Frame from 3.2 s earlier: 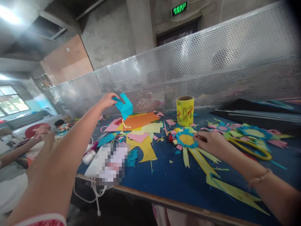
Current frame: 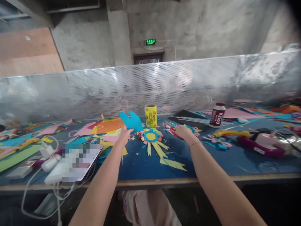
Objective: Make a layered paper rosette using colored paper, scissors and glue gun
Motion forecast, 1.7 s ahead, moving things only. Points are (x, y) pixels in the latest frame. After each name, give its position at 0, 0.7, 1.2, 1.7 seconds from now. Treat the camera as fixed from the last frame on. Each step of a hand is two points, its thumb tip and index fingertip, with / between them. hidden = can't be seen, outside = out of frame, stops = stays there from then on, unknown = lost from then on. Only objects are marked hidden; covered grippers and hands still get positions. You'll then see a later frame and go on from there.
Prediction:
blue paper sheet with notch: (132, 122) (148, 130) (137, 123) (135, 122)
red-handled scissors: hidden (165, 127) (159, 128) (156, 135)
left hand: (136, 128)/(133, 123) (149, 134)/(149, 129) (137, 125)/(138, 127) (136, 123)/(135, 127)

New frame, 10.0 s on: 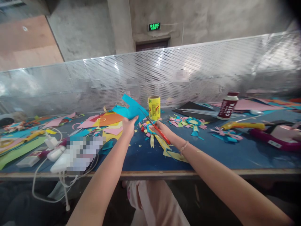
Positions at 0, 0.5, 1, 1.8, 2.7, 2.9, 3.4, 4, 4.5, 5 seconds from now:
blue paper sheet with notch: (132, 110) (131, 111) (134, 111) (135, 113) (138, 116) (138, 116) (140, 116) (138, 120) (140, 120) (141, 122)
left hand: (139, 115)/(136, 115) (137, 114)/(134, 115) (139, 115)/(137, 115) (142, 115)/(139, 115) (141, 115)/(139, 114) (140, 115)/(139, 113) (145, 116)/(142, 113) (136, 112)/(136, 111) (144, 116)/(140, 114) (144, 116)/(140, 115)

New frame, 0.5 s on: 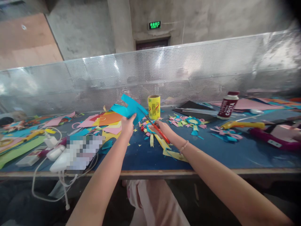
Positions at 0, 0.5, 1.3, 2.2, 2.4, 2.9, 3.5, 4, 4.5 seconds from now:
blue paper sheet with notch: (131, 110) (133, 111) (134, 112) (137, 115) (137, 115) (140, 116) (138, 119) (140, 120) (140, 122)
left hand: (136, 113)/(133, 114) (138, 114)/(136, 115) (141, 115)/(138, 114) (141, 114)/(139, 113) (140, 114)/(138, 113) (144, 116)/(142, 112) (136, 111)/(136, 110) (143, 115)/(140, 113) (143, 116)/(140, 114)

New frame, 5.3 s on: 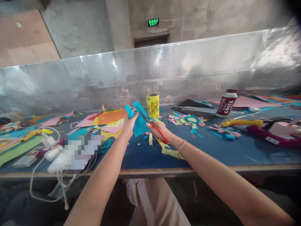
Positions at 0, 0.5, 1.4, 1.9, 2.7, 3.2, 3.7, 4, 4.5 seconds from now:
blue paper sheet with notch: (139, 122) (139, 122) (139, 124) (140, 125) (140, 125) (147, 127) (147, 126) (147, 128) (150, 131)
left hand: (140, 112)/(138, 113) (141, 113)/(138, 114) (141, 113)/(140, 113) (142, 115)/(140, 114) (139, 113)/(139, 111) (142, 115)/(140, 117) (142, 115)/(140, 117) (141, 116)/(139, 117) (145, 119)/(143, 120)

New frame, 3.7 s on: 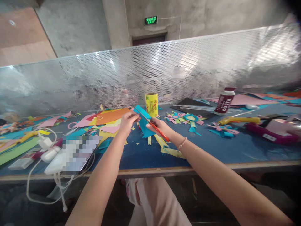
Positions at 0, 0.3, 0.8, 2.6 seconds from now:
blue paper sheet with notch: (145, 126) (145, 127) (149, 130) (156, 131)
red-handled scissors: (154, 127) (154, 128) (154, 126) (177, 129)
left hand: (140, 115)/(139, 116) (140, 115)/(138, 116) (143, 118)/(141, 119) (133, 119)/(132, 118)
right hand: (145, 125)/(152, 127) (145, 126)/(153, 128) (145, 124)/(151, 128) (175, 121)/(177, 120)

